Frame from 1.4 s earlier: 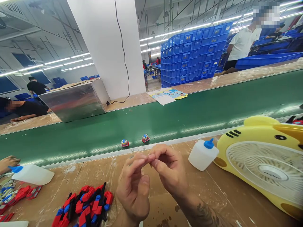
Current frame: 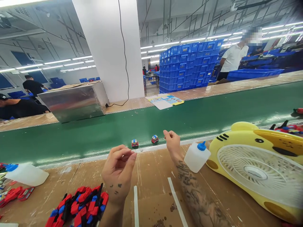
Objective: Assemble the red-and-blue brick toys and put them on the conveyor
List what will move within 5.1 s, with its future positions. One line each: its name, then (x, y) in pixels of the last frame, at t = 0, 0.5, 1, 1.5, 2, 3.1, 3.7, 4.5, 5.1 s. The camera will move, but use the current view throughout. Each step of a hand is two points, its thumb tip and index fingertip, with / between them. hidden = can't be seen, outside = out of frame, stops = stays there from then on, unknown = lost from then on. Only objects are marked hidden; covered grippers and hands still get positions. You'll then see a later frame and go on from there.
red brick toy body with blue and white top: (155, 139) (155, 140) (159, 193) (177, 196) (176, 194) (175, 197) (152, 192) (141, 156) (138, 145)
red brick toy body with blue and white top: (135, 144) (135, 144) (135, 144) (135, 144) (135, 144) (135, 144) (135, 144) (144, 157) (153, 171)
red-blue brick piece with black barrel: hidden hidden hidden (129, 197) (136, 213) (143, 203) (137, 180) (135, 135) (139, 137)
left hand: (134, 153)/(131, 151) (85, 176)/(84, 177) (106, 204)/(106, 200) (128, 206)/(130, 197) (139, 222)/(142, 210) (150, 219)/(144, 196) (150, 190)/(141, 176) (136, 145)/(135, 138) (142, 144)/(135, 134)
right hand: (166, 131)/(164, 138) (150, 139)/(152, 135) (161, 176)/(152, 171) (176, 195)/(168, 180) (173, 196)/(167, 181) (174, 206)/(168, 182) (147, 193)/(146, 181) (164, 137)/(165, 136) (151, 176)/(145, 164)

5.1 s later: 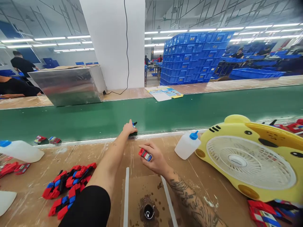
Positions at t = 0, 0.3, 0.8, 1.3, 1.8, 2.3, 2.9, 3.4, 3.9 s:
red brick toy body with blue and white top: (133, 133) (168, 128) stops
red brick toy body with blue and white top: (145, 154) (154, 158) (148, 155) (150, 154) (148, 156) (145, 156) (144, 157) (140, 159) (143, 154)
red-blue brick piece with black barrel: (134, 126) (165, 125) stops
red-blue brick piece with black barrel: hidden hidden (97, 173) (98, 179) (115, 209) outside (118, 169) (127, 160) (136, 148)
left hand: (137, 132)/(131, 122) (119, 135)/(117, 127) (103, 179)/(102, 181) (110, 174)/(110, 175) (132, 216)/(140, 202) (139, 226)/outside (137, 177)/(131, 163) (143, 167)/(137, 156) (156, 155)/(148, 144)
right hand: (142, 159)/(138, 148) (149, 159)/(147, 151) (149, 159)/(147, 148) (155, 159)/(151, 150) (158, 161)/(152, 152) (156, 162)/(151, 153) (156, 165)/(151, 154) (150, 170)/(148, 155) (151, 158)/(151, 152)

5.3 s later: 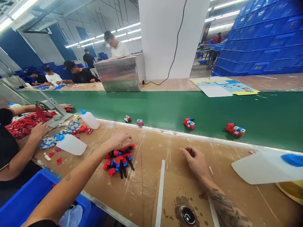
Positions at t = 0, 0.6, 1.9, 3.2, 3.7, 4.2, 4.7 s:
red brick toy body with blue and white top: (140, 122) (145, 121) (202, 161) (185, 155) (181, 154) (186, 137) (188, 127)
red-blue brick piece with black barrel: hidden hidden (139, 157) (162, 153) (170, 147) (187, 121) (190, 123)
left hand: (131, 142)/(133, 139) (146, 157)/(145, 157) (155, 170)/(153, 162) (189, 167)/(182, 154) (203, 161)/(195, 152) (206, 133)/(201, 123) (203, 132)/(193, 115)
right hand: (183, 148)/(182, 150) (146, 124)/(147, 122) (213, 164)/(203, 156) (211, 171)/(202, 156) (196, 164)/(201, 154) (203, 158)/(214, 148) (201, 157)/(202, 155)

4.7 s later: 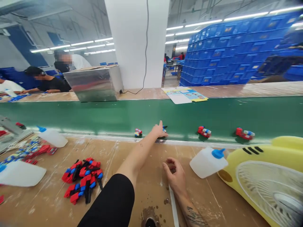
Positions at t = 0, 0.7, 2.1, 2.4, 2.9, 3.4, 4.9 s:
red brick toy body with blue and white top: (163, 132) (179, 127) stops
red brick toy body with blue and white top: (138, 132) (138, 135) (173, 178) (174, 177) (179, 181) (184, 183) (181, 178)
red-blue brick piece with black barrel: (164, 128) (181, 125) stops
red-blue brick piece with black barrel: hidden hidden (134, 194) (133, 199) (154, 221) outside (171, 164)
left hand: (169, 137)/(162, 122) (93, 165)/(98, 166) (122, 181)/(125, 178) (119, 187)/(120, 188) (125, 195)/(133, 190) outside unknown
right hand: (165, 162)/(167, 159) (142, 139)/(145, 130) (161, 175)/(160, 161) (162, 174)/(162, 161) (163, 174)/(162, 161) (162, 174)/(161, 161) (163, 172)/(161, 160)

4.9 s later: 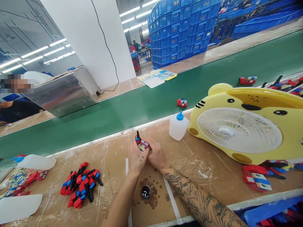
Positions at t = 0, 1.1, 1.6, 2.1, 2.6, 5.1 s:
red brick toy body with blue and white top: (143, 146) (133, 126) (126, 124) stops
red-blue brick piece with black barrel: (138, 139) (132, 119) (125, 121) stops
red-blue brick piece with black barrel: hidden hidden hidden (77, 204) (73, 209) (128, 143)
right hand: (146, 150)/(141, 142) (143, 146)/(147, 138) (143, 145)/(146, 139) (145, 145)/(147, 143) (145, 146)/(146, 145) (130, 154)/(129, 149)

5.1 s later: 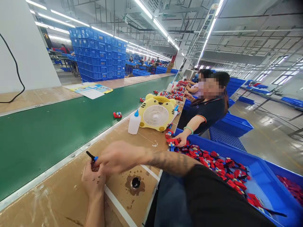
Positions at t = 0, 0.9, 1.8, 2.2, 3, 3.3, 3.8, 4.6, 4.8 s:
red-blue brick piece with black barrel: (95, 160) (74, 212) stops
assembled red-blue brick toy with black barrel: (173, 142) (174, 149) (171, 167) (180, 191) (176, 222) (179, 226) outside outside outside
left hand: (95, 161)/(101, 169) (127, 175)/(117, 172) (168, 181)/(158, 169) (184, 203)/(178, 199) outside outside outside outside outside
right hand: (120, 154)/(114, 152) (168, 160)/(162, 144) (165, 161)/(159, 164) (175, 195)/(174, 189) outside/(179, 219) outside/(180, 221) outside/(188, 226) outside outside

